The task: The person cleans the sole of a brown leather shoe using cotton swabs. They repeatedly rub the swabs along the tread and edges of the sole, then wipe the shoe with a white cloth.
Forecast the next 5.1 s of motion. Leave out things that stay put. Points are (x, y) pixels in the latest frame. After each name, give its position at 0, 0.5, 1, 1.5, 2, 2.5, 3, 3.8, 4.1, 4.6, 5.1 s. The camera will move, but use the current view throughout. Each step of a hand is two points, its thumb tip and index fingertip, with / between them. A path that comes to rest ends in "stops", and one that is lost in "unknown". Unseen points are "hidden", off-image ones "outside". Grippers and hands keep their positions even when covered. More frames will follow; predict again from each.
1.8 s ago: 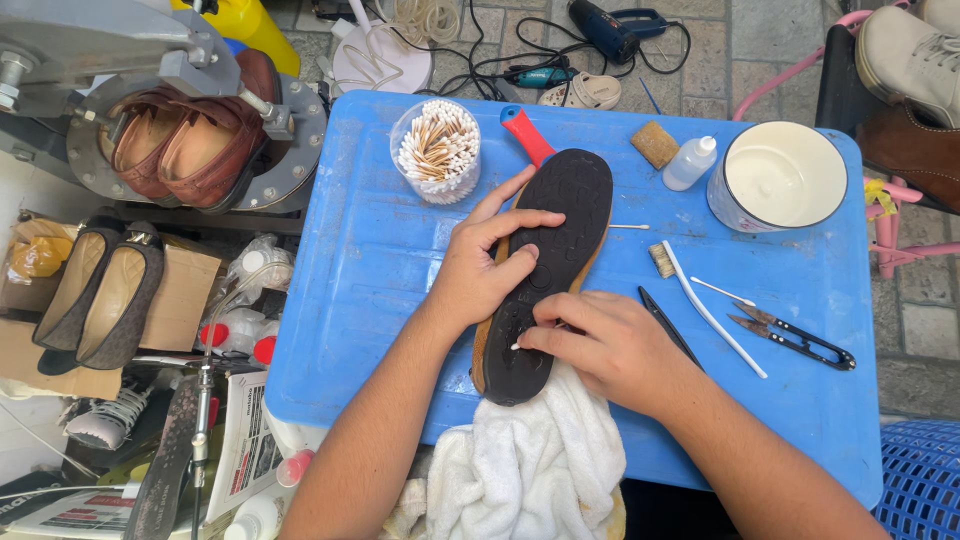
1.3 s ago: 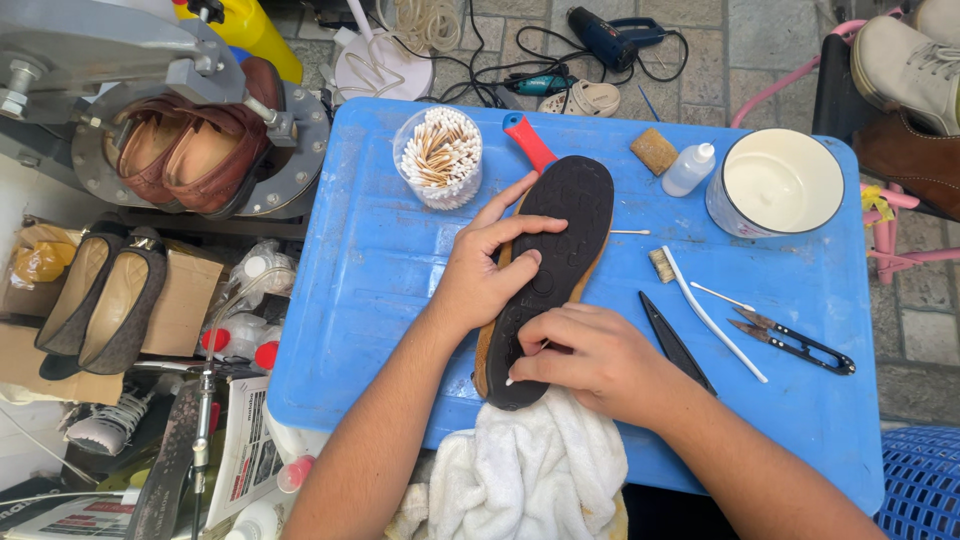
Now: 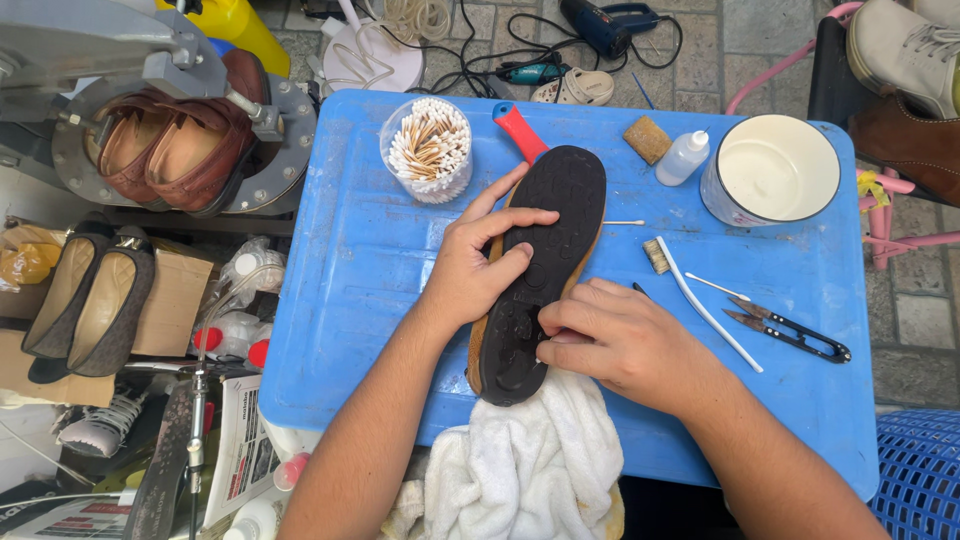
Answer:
wooden cotton swab: (540, 359) (535, 365) (511, 371) (514, 334) (524, 307) (530, 305) (527, 308) (516, 322) (505, 332) (521, 323) (511, 336)
left hand: (525, 253)/(551, 217) (524, 253)/(549, 217) (524, 255)/(552, 220) (524, 254)/(550, 219) (538, 257)/(534, 178) (545, 263)/(550, 183) stops
right hand: (558, 366)/(548, 354) (565, 366)/(541, 361) (553, 371)/(518, 368) (552, 345)/(520, 335) (558, 314)/(532, 296) (563, 302)/(537, 294) (558, 305)/(529, 299) (545, 332)/(522, 314) (532, 338)/(510, 326) (557, 322)/(526, 313) (544, 333)/(514, 329)

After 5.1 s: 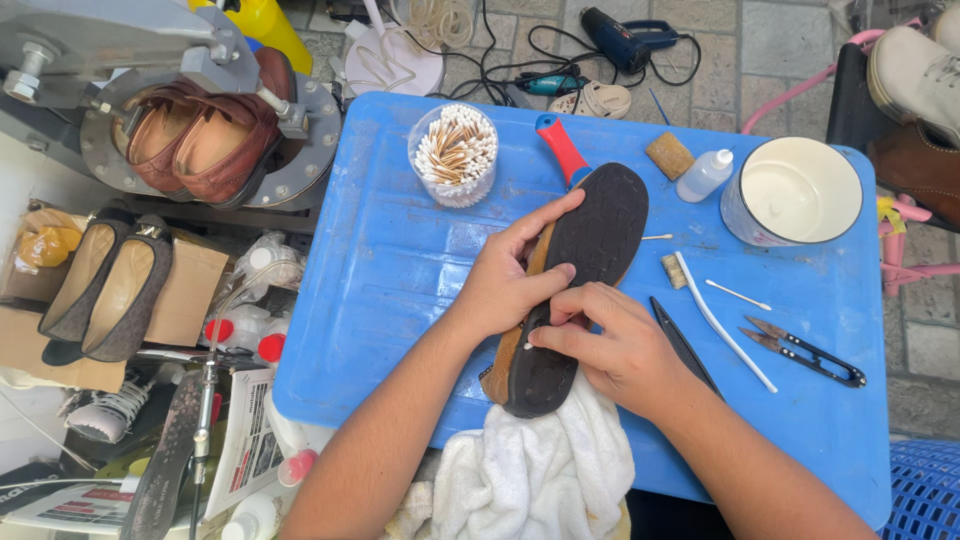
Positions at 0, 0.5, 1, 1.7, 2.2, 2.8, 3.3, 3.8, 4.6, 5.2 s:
brown leather shoe with black sole: (570, 288) (569, 288) (568, 288) (542, 272) (555, 280) (566, 275) (560, 280) stops
wooden cotton swab: (533, 343) (533, 349) (540, 341) (596, 306) (821, 199) (814, 203) (613, 353) (600, 338) (603, 351) (595, 349)
left hand: (568, 276)/(579, 198) (567, 277)/(579, 198) (568, 276)/(577, 198) (551, 259)/(549, 189) (575, 263)/(600, 212) (588, 276)/(602, 200) (586, 277)/(607, 206) stops
right hand: (565, 341)/(537, 336) (561, 346)/(537, 338) (572, 345)/(542, 334) (599, 314)/(606, 302) (817, 202)/(829, 203) (800, 199)/(815, 199) (614, 363)/(613, 341) (596, 348)/(596, 339) (595, 356)/(590, 346) (592, 353)/(586, 344)

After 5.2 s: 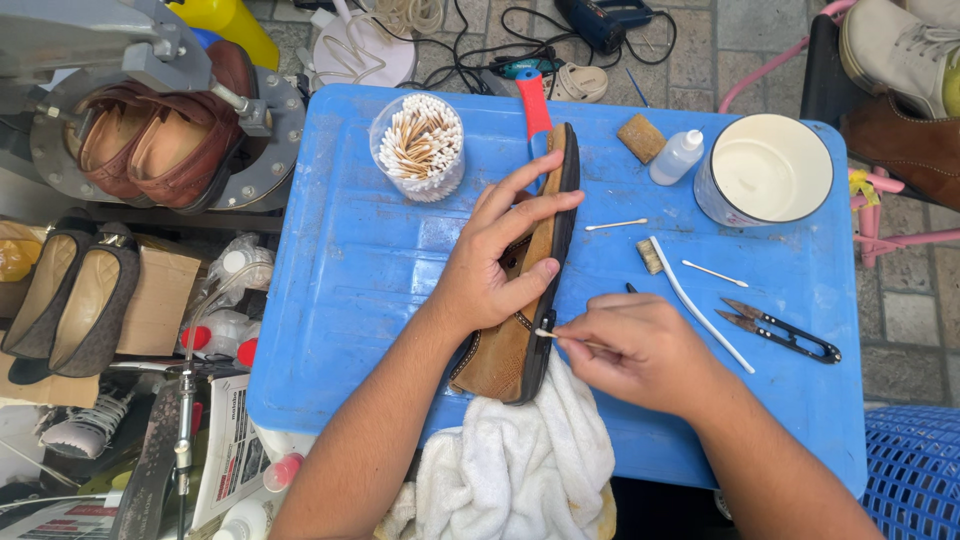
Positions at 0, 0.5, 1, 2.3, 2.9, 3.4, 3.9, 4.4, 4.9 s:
wooden cotton swab: (573, 341) (569, 373) (567, 390) (578, 315) (574, 337) (573, 336) (570, 349) (558, 397) (564, 392)
left hand: (556, 268)/(577, 198) (559, 270)/(578, 198) (556, 271)/(578, 201) (557, 265)/(568, 179) stops
right hand: (571, 345)/(564, 335) (567, 385)/(567, 380) (565, 397)/(575, 394) (574, 325)/(570, 314) (568, 344)/(567, 339) (565, 340)/(569, 336) (561, 362)/(566, 360) (550, 405)/(560, 402) (561, 401)/(572, 399)

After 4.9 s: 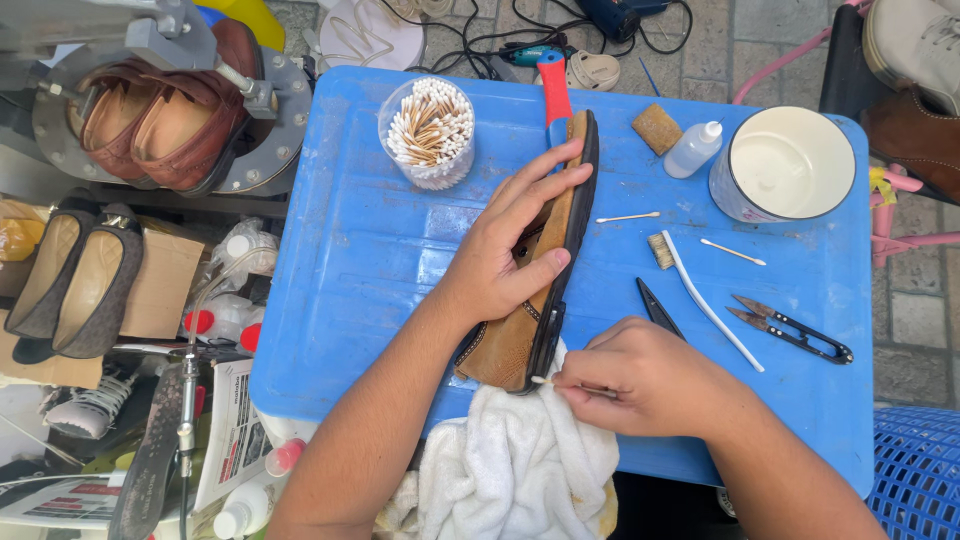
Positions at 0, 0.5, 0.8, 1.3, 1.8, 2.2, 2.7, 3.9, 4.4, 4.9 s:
wooden cotton swab: (571, 387) (550, 398) (572, 382) (573, 368) (583, 322) (599, 328) (580, 320) (555, 371) (571, 349) (610, 304)
left hand: (567, 259)/(582, 171) (565, 260)/(581, 173) (565, 263)/(582, 173) (563, 259)/(580, 172) (563, 260)/(581, 172) (561, 259)/(580, 173) (562, 259)/(580, 171) (565, 261)/(582, 174) (571, 268)/(588, 177) (548, 253)/(532, 149)
right hand: (569, 397)/(580, 395) (554, 410)/(564, 403) (566, 391)/(572, 386) (568, 381)/(576, 377) (585, 332)/(589, 323) (597, 338)/(604, 323) (583, 328)/(596, 322) (564, 381)/(576, 379) (587, 367)/(586, 363) (614, 314)/(611, 304)

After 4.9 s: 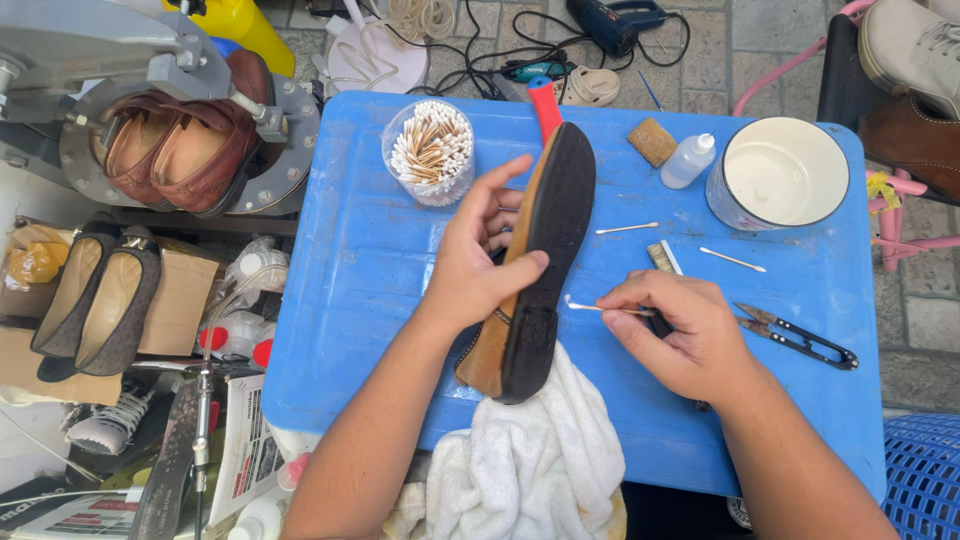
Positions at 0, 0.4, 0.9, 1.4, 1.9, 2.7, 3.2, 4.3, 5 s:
brown leather shoe with black sole: (534, 266) (536, 238) (571, 262) (574, 269) (572, 272) stops
wooden cotton swab: (607, 309) (596, 319) (562, 324) (570, 322) (569, 318) (569, 322) (827, 162) (795, 196) (567, 314)
left hand: (545, 261)/(527, 160) (497, 236)/(500, 151) (549, 262)/(552, 180) (554, 263)/(557, 186) (552, 262)/(558, 190) stops
right hand: (612, 319)/(608, 309) (605, 327)/(596, 317) (580, 332)/(568, 317) (582, 336)/(563, 322) (585, 329)/(566, 315) (585, 331)/(569, 315) (838, 169)/(831, 164) (793, 202)/(786, 206) (571, 331)/(562, 316)

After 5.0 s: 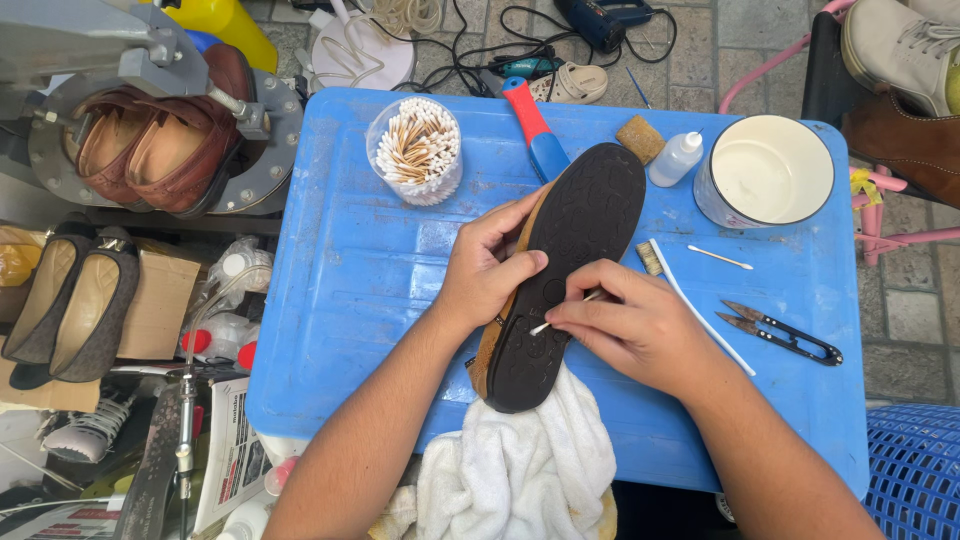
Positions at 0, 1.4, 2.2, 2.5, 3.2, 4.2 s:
brown leather shoe with black sole: (559, 276) (560, 272) (539, 256) stops
left hand: (539, 259)/(548, 189) (536, 257)/(547, 188) (501, 242)/(516, 172) (503, 243)/(518, 173) (506, 243)/(519, 176) (510, 238)/(522, 174)
right hand: (564, 331)/(555, 317) (590, 317)/(558, 305) (569, 320)/(563, 308) (570, 320)/(564, 305) (569, 315)/(563, 301) (591, 323)/(562, 309)

